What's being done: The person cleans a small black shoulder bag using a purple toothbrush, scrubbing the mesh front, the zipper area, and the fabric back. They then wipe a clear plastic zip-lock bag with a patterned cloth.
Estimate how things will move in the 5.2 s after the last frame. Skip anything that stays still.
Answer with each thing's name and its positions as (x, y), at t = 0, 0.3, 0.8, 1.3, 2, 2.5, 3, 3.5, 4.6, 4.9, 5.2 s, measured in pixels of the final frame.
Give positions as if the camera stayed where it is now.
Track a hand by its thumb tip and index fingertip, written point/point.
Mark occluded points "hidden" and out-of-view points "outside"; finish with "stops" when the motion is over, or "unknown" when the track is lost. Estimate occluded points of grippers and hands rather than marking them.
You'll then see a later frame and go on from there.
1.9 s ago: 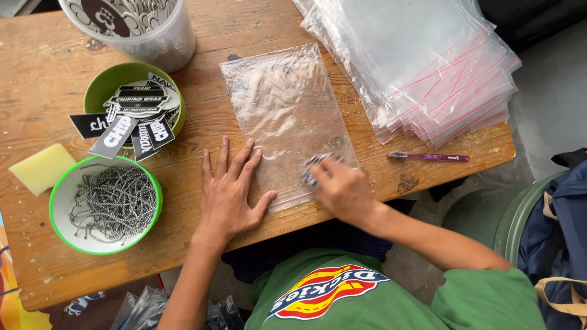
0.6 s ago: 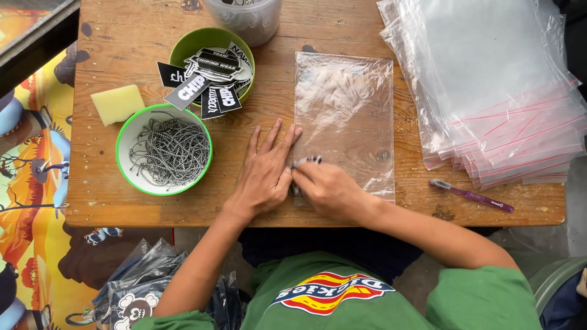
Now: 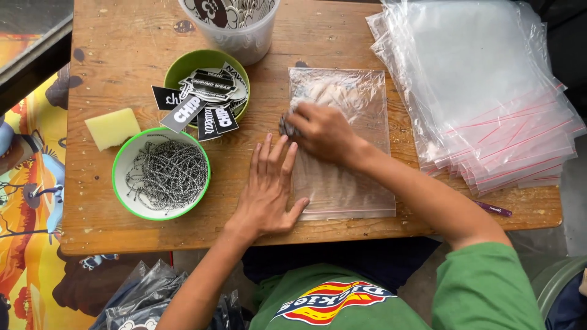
clear plastic zip-lock bag: (341, 144) (342, 145) (348, 156) (375, 148) (321, 154) (347, 154) (350, 147) (353, 144) (351, 146) stops
black-and-white patterned cloth: (290, 126) (297, 52) (425, 136) (500, 146) (392, 172) (370, 166) (328, 153) (329, 237) (294, 120) (306, 127) (336, 66)
left hand: (307, 202)/(296, 144) (308, 199)/(303, 148) (318, 186)/(317, 184) (320, 108)/(317, 125) (302, 134)/(286, 139) (310, 152)/(294, 130) (307, 149)/(316, 130) (306, 148)/(317, 129) (324, 216)/(299, 148) (324, 212)/(306, 152) (322, 214)/(314, 160)
right hand: (288, 135)/(287, 121) (294, 50)/(302, 46) (419, 127)/(423, 111) (514, 131)/(513, 124) (382, 165)/(381, 150) (360, 160)/(359, 146) (330, 158)/(325, 143) (333, 249)/(322, 240) (304, 125)/(297, 113) (311, 134)/(304, 124) (340, 72)/(341, 62)

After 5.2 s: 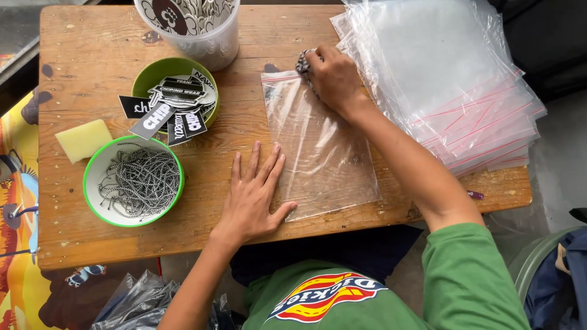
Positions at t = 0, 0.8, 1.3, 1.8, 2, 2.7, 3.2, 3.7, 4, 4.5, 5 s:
black-and-white patterned cloth: (305, 65) (327, 76) (342, 73) (340, 133) (355, 120) (333, 180) (293, 163) (300, 174) (266, 139) (280, 107) (345, 78)
left hand: (297, 208)/(285, 156) (297, 203)/(284, 154) (297, 207)/(285, 158) (298, 207)/(285, 158) (297, 207)/(286, 158) (299, 206)/(287, 157) (282, 191)/(283, 157) (284, 209)/(280, 152) (292, 211)/(268, 149) (293, 208)/(288, 158) (296, 205)/(294, 160)
right hand: (310, 70)/(309, 61) (348, 75)/(341, 72) (352, 79)/(349, 73) (345, 133)/(345, 131) (361, 129)/(361, 123) (332, 191)/(326, 182) (294, 173)/(285, 164) (310, 188)/(297, 174) (271, 147)/(269, 142) (282, 105)/(291, 107) (346, 75)/(354, 64)

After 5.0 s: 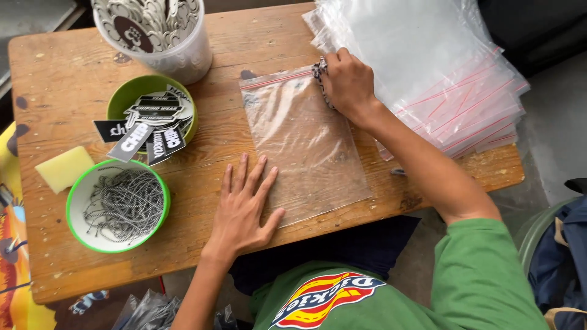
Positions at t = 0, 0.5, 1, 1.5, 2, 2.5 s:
clear plastic zip-lock bag: (305, 145) (311, 139) (314, 121) (300, 129) (289, 119) (292, 119)
black-and-white patterned cloth: (322, 78) (420, 65) (415, 69) stops
left hand: (284, 211)/(277, 167) (287, 183)/(279, 186) (239, 89)/(245, 98) (305, 205)/(304, 190) (304, 173)/(301, 174) (274, 186)/(267, 168)
right hand: (323, 74)/(329, 63) (420, 67)/(436, 51) (367, 155)/(361, 153) (340, 132)/(347, 123) (335, 165)/(331, 160) (355, 153)/(354, 149)

